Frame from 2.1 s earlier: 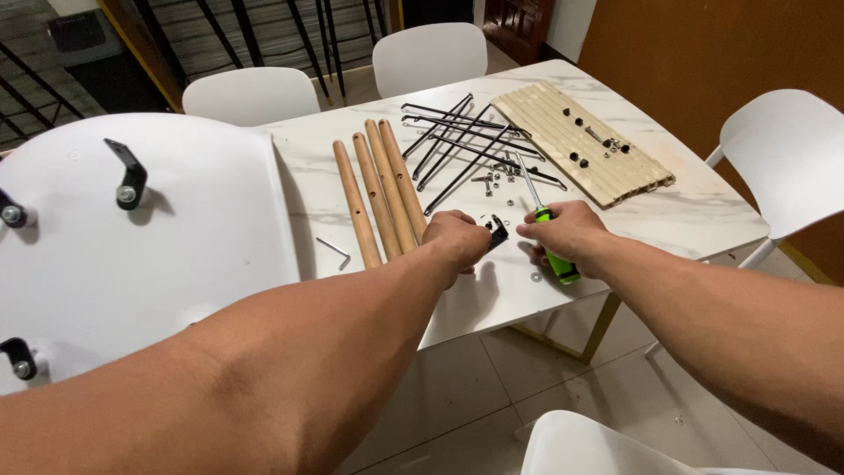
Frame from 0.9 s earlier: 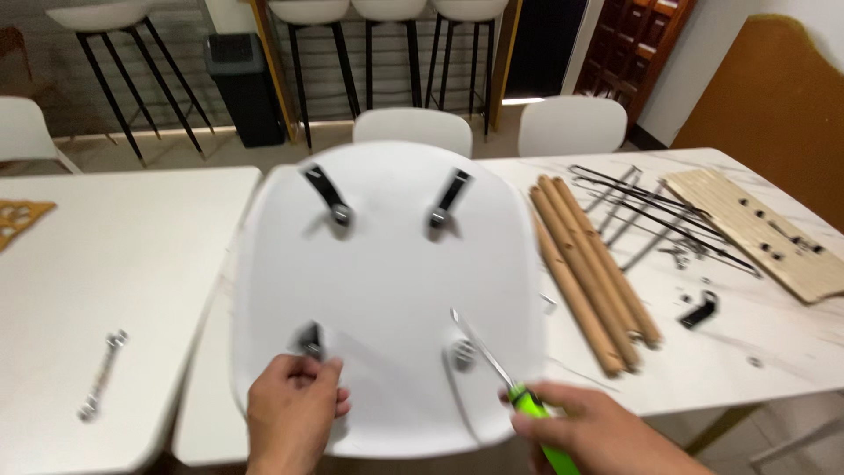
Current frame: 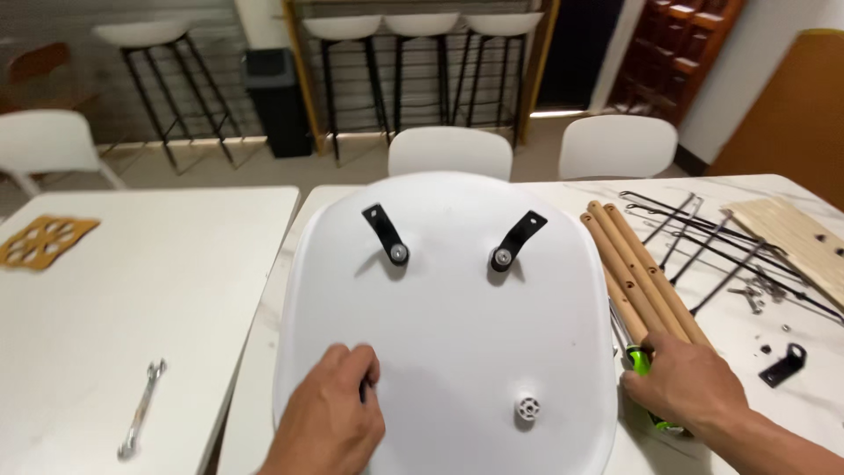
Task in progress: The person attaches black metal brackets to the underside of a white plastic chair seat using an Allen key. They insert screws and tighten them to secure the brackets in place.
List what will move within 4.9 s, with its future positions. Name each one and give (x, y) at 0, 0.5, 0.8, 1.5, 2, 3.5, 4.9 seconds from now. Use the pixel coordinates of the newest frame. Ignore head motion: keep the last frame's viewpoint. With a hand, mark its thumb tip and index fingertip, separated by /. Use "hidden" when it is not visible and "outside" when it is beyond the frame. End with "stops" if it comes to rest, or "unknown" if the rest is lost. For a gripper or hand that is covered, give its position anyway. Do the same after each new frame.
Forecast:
silver Allen key: (616, 339) (627, 311) (631, 310) (409, 423) (312, 450) outside (306, 432)
black metal bracket: (365, 387) (354, 391) (347, 393) (333, 398) (351, 397) (345, 388) (338, 383)
left hand: (363, 384)/(371, 377) (366, 384)/(378, 384) (372, 387)/(376, 392) (338, 371)/(327, 404) (358, 377)/(345, 422) outside (328, 376)/(339, 382)
right hand: (635, 378)/(644, 355) (618, 344)/(623, 341) (629, 323)/(639, 331) (462, 439)/(464, 438) (364, 455)/outside (375, 451)/(379, 468) (356, 418)/(354, 407)

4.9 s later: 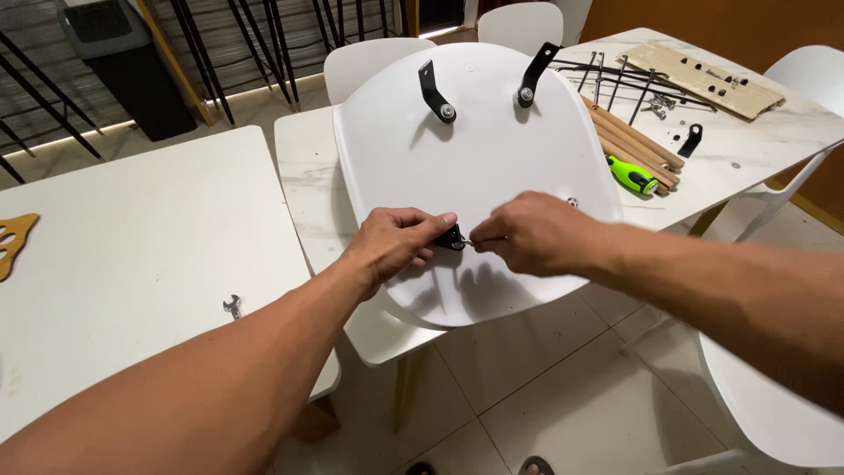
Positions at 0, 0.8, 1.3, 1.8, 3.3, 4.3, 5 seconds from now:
silver Allen key: (480, 241) (469, 237) (469, 241) (471, 237) (461, 238) stops
right hand: (482, 247)/(471, 247) (482, 240)/(477, 247) (480, 243)/(482, 243) (474, 242)/(474, 241) (483, 245)/(460, 239) (467, 250)/(470, 239) (474, 217)/(470, 238)

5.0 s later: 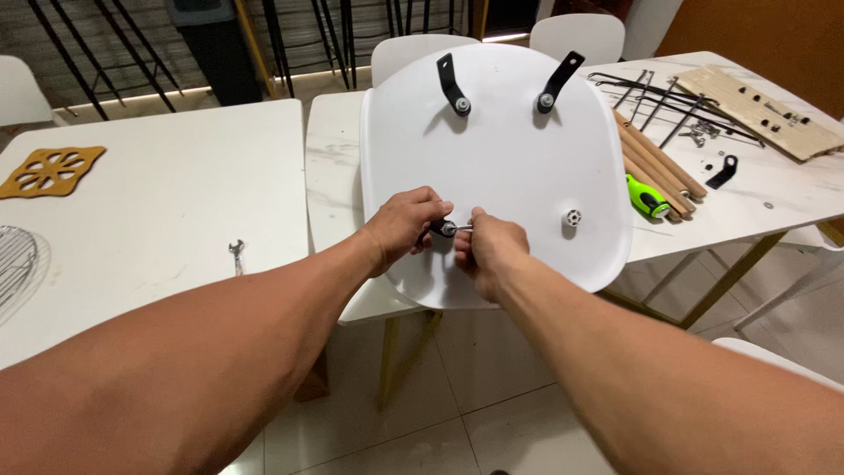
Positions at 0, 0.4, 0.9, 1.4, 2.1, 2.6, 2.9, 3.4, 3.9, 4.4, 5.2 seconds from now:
silver Allen key: (464, 228) (466, 217) (469, 201) (467, 195) (426, 202) (440, 197) (462, 218) (468, 248) (465, 267) (463, 236) (461, 231)
left hand: (450, 205)/(442, 221) (446, 207)/(438, 223) (452, 215)/(441, 232) (447, 230)/(437, 245) (445, 234)/(441, 244) (447, 235)/(443, 249) (444, 233)/(442, 246) stops
right hand: (481, 212)/(472, 230) (441, 198)/(451, 202) (460, 177)/(457, 197) (458, 199)/(463, 203) (426, 208)/(431, 212) (430, 189)/(436, 192) (465, 203)/(466, 203) (475, 249)/(491, 255) (472, 269)/(464, 271) (468, 244)/(465, 246) (469, 234)/(456, 225)

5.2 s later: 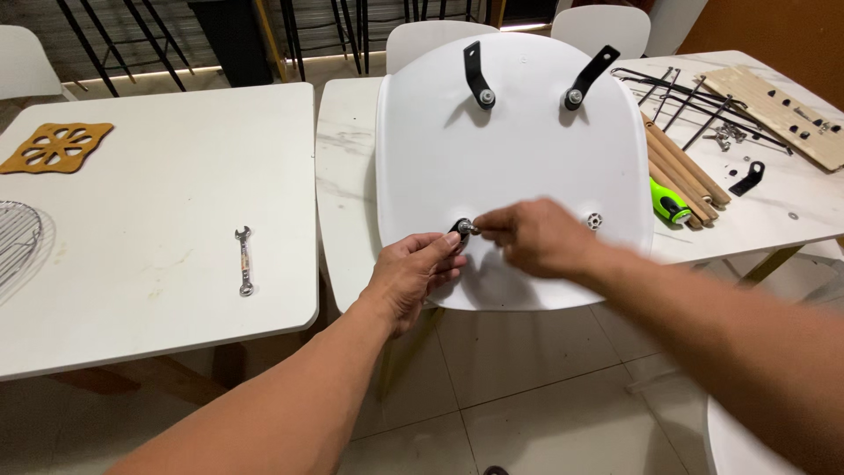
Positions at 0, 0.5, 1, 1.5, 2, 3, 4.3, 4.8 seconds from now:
silver Allen key: (477, 231) (471, 215) (482, 235) (473, 261) (476, 258) (473, 259) (481, 224) (463, 225)
right hand: (486, 234)/(472, 224) (486, 206)/(475, 223) (482, 243)/(480, 247) (473, 240)/(468, 247) (477, 243)/(474, 248) (476, 238)/(470, 244) (496, 222)/(489, 216) (456, 213)/(443, 227)

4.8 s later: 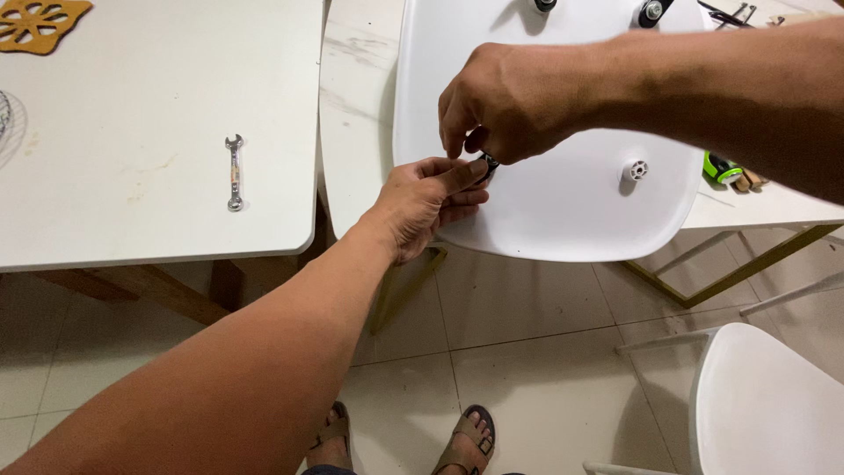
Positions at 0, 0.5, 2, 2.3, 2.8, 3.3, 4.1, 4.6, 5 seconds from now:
silver Allen key: (484, 154) (486, 112) (503, 177) (503, 185) (516, 139) (515, 154) (512, 178) (518, 164) (519, 173)
right hand: (478, 139)/(461, 155) (474, 80)/(460, 72) (493, 188)/(500, 195) (495, 195)/(501, 199) (547, 125)/(530, 120) (455, 168)/(451, 163) (531, 193)/(532, 189) (529, 186)/(537, 178) (520, 196)/(532, 197)

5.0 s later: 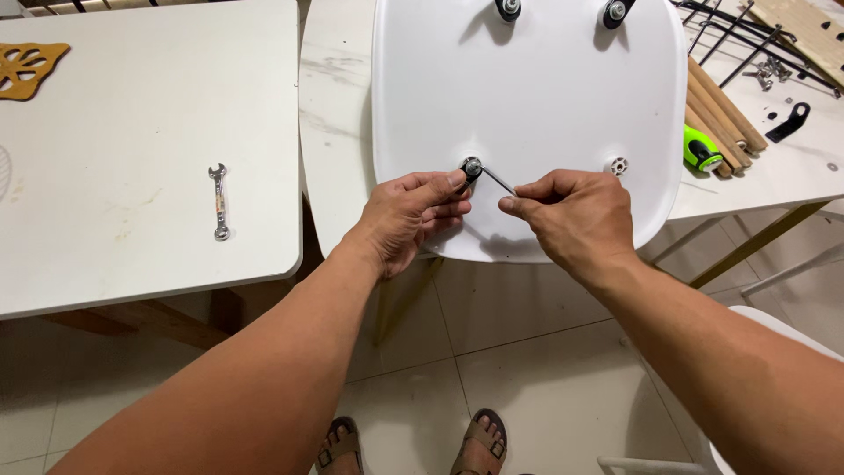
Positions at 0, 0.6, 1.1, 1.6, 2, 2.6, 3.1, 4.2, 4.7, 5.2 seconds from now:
silver Allen key: (501, 182) (505, 161) (463, 145) (470, 160) (469, 121) (525, 243) (507, 162) (514, 234) (515, 168) (517, 177)
left hand: (460, 174)/(459, 181) (460, 176)/(459, 183) (462, 175)/(458, 180) (462, 176)/(462, 183) (467, 183)/(464, 185) (471, 190)/(465, 185) (472, 186)/(465, 184) (471, 183)/(466, 184) (468, 180)/(467, 186) (466, 178)/(463, 186)
right hand: (504, 204)/(516, 205) (526, 170)/(537, 164) (467, 115)/(445, 125) (457, 148)/(431, 151) (447, 87)/(428, 62) (484, 167)/(491, 198) (480, 168)/(503, 189) (480, 168)/(490, 192) (485, 177)/(497, 171) (486, 181)/(495, 178)

